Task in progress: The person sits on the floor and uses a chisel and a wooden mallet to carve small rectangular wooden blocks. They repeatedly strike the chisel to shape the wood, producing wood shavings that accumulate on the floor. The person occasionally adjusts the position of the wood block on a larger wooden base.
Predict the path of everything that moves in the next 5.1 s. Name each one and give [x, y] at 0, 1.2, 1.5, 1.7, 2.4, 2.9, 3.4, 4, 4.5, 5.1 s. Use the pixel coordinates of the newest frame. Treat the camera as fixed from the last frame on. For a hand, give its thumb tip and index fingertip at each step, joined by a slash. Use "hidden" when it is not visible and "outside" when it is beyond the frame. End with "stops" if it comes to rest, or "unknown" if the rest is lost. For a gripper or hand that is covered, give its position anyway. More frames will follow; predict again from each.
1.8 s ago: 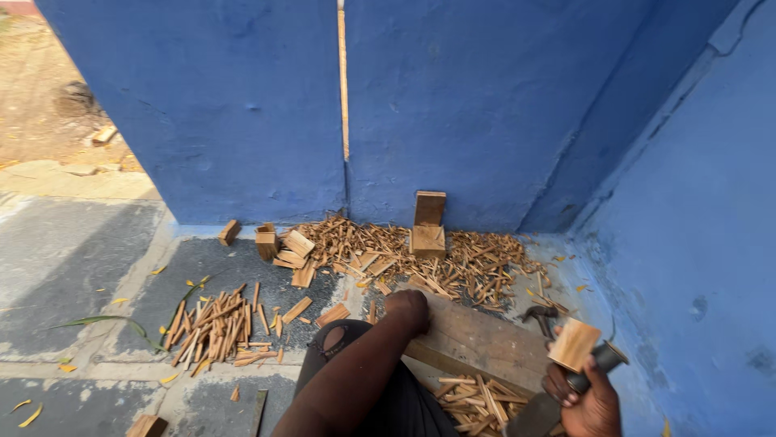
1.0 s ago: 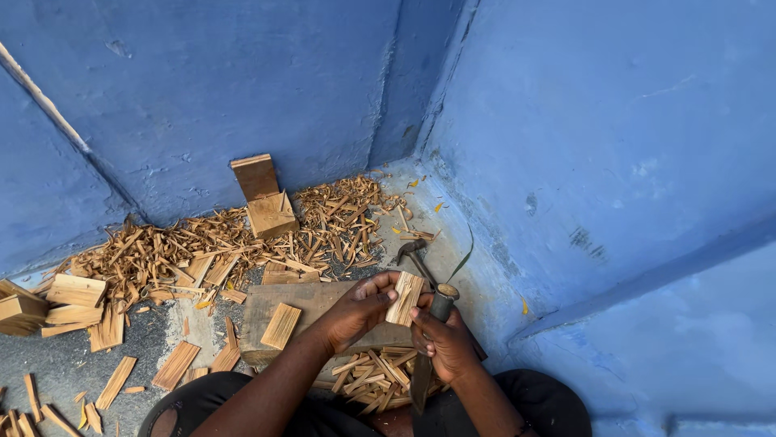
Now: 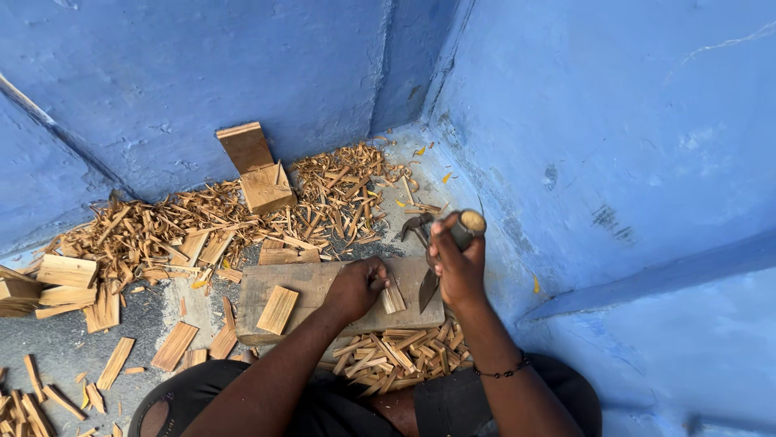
chisel with dark wrapped handle: [446, 251] [438, 237] [433, 228] [431, 225] [455, 245] [468, 264] [450, 246] [459, 250] [444, 246] [440, 244]
left hand: [386, 283]/[383, 278] [404, 300]/[405, 285] [401, 300]/[404, 285] [399, 303]/[404, 285] [403, 301]/[405, 289] [402, 290]/[408, 277] [396, 291]/[405, 281] [397, 293]/[404, 281] stops
right hand: [436, 229]/[445, 234] [416, 230]/[423, 233] [405, 228]/[414, 232] [402, 230]/[409, 235] [419, 251]/[432, 254] [433, 253]/[445, 259] [418, 241]/[430, 249] [429, 241]/[441, 249] [411, 238]/[423, 247] [409, 235]/[421, 249]

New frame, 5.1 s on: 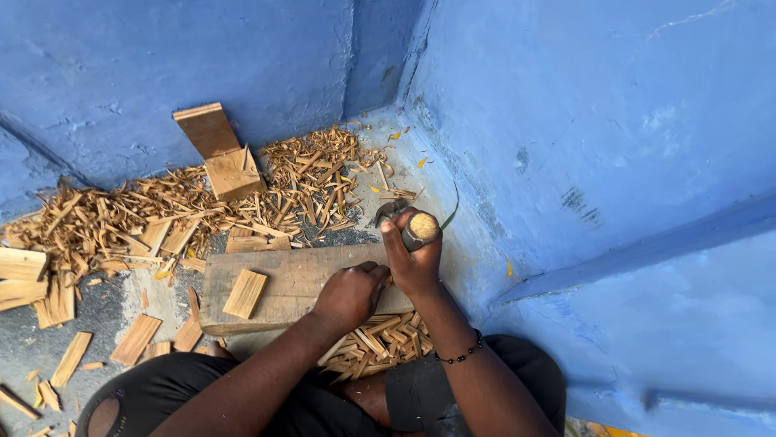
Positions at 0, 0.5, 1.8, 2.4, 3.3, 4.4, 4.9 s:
chisel with dark wrapped handle: [417, 233] [415, 238] [419, 238] [428, 245] [417, 244] [425, 244] [431, 252]

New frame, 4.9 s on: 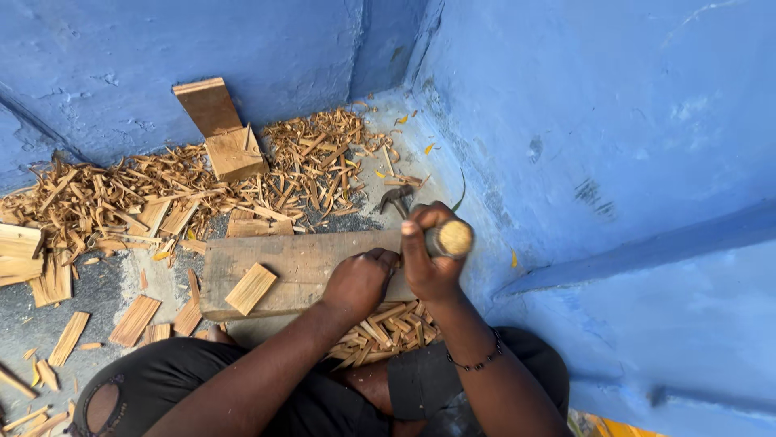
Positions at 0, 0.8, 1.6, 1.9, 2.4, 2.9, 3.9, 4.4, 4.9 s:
chisel with dark wrapped handle: [441, 242] [427, 229] [438, 229] [431, 221] [427, 222] [434, 228] [426, 220] [432, 229] [420, 229]
right hand: [405, 223]/[418, 232] [392, 217]/[403, 233] [420, 210]/[430, 216] [401, 209]/[410, 215] [392, 211]/[403, 221] [399, 216]/[413, 222] [396, 210]/[407, 215] [398, 213]/[410, 221] [387, 219]/[399, 231]

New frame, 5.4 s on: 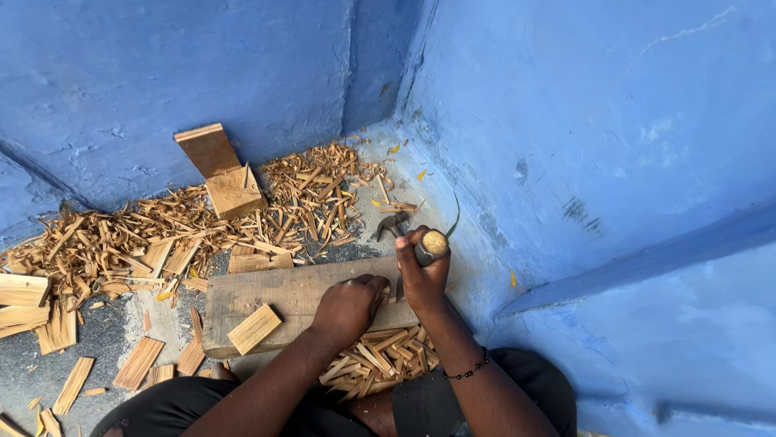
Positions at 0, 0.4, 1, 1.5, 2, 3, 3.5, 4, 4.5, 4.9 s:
chisel with dark wrapped handle: [424, 251] [430, 248] [423, 249] [435, 251] [425, 249] [441, 260] [412, 255] [417, 259] [440, 255] [426, 262]
left hand: [374, 297]/[383, 285] [376, 291]/[380, 279] [385, 297]/[380, 283] [391, 306]/[390, 290] [392, 304]/[390, 291] [384, 297]/[386, 283] [379, 304]/[377, 295] [378, 302]/[379, 286] stops
right hand: [399, 240]/[408, 252] [409, 236]/[415, 248] [402, 235]/[405, 245] [411, 239]/[418, 248] [393, 246]/[400, 253] [405, 251]/[414, 257] [375, 248]/[393, 260] [381, 246]/[396, 258] [404, 244]/[416, 257] [390, 248]/[404, 262]

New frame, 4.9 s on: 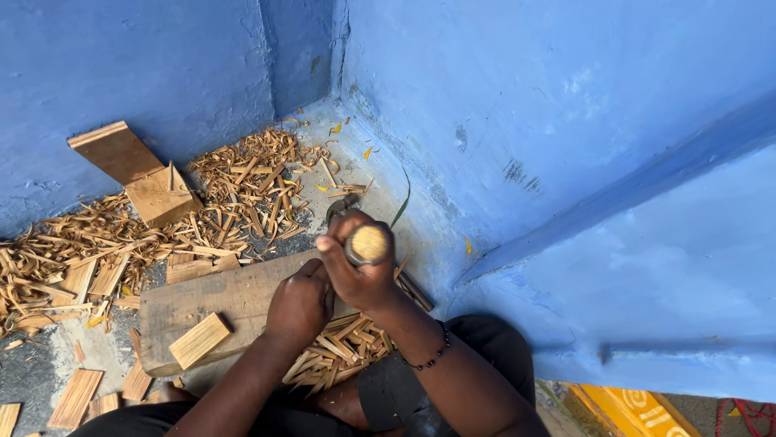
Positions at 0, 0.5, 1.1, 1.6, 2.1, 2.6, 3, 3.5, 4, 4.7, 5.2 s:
chisel with dark wrapped handle: [364, 248] [364, 245] [364, 244] [366, 244] [355, 239] [367, 226] [372, 237] [357, 237] [357, 240] [351, 248] [366, 270]
right hand: [322, 238]/[341, 251] [318, 235]/[337, 248] [328, 233]/[343, 241] [323, 236]/[340, 245] [324, 230]/[337, 243] [347, 217]/[352, 219] [352, 220]/[358, 230] [331, 234]/[339, 241] [332, 240]/[338, 246] [316, 257]/[329, 257] [322, 254]/[339, 261]

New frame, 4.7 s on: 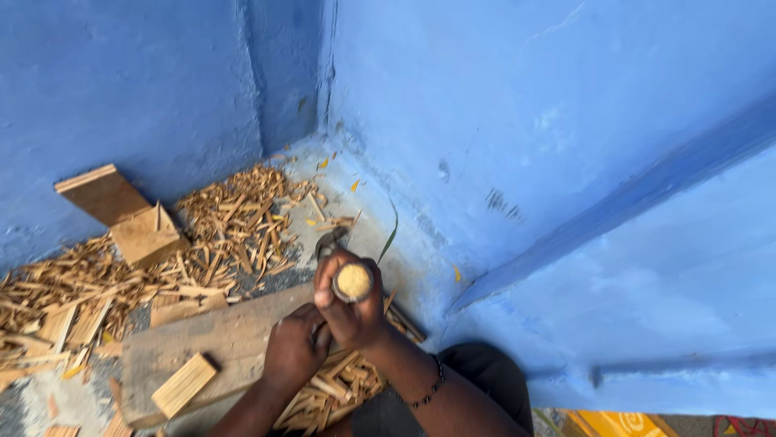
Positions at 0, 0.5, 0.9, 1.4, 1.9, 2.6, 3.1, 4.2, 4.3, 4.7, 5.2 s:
chisel with dark wrapped handle: [349, 284] [366, 306] [347, 297] [369, 298] [359, 280] [359, 282] [368, 277] [408, 268] [412, 267] [413, 256] [503, 318]
small wooden block, carved: hidden hidden hidden [332, 313] [330, 315] [332, 318] [333, 321] [355, 339] [357, 341] hidden hidden
left hand: [329, 328]/[330, 314] [326, 329]/[329, 318] [327, 324]/[329, 312] [327, 320]/[329, 309] [328, 327]/[327, 318] [330, 331]/[330, 311] [333, 336]/[331, 324] [323, 327]/[329, 308] [344, 352]/[354, 337] [215, 341]/[200, 319] [294, 376]/[287, 344]
right hand: [315, 295]/[328, 293] [321, 292]/[339, 298] [301, 289]/[319, 297] [335, 282]/[350, 289] [322, 274]/[335, 279] [329, 269]/[340, 280] [340, 271]/[350, 278] [411, 226]/[419, 246] [412, 227]/[420, 242] [405, 230]/[413, 241] [484, 276]/[491, 288]

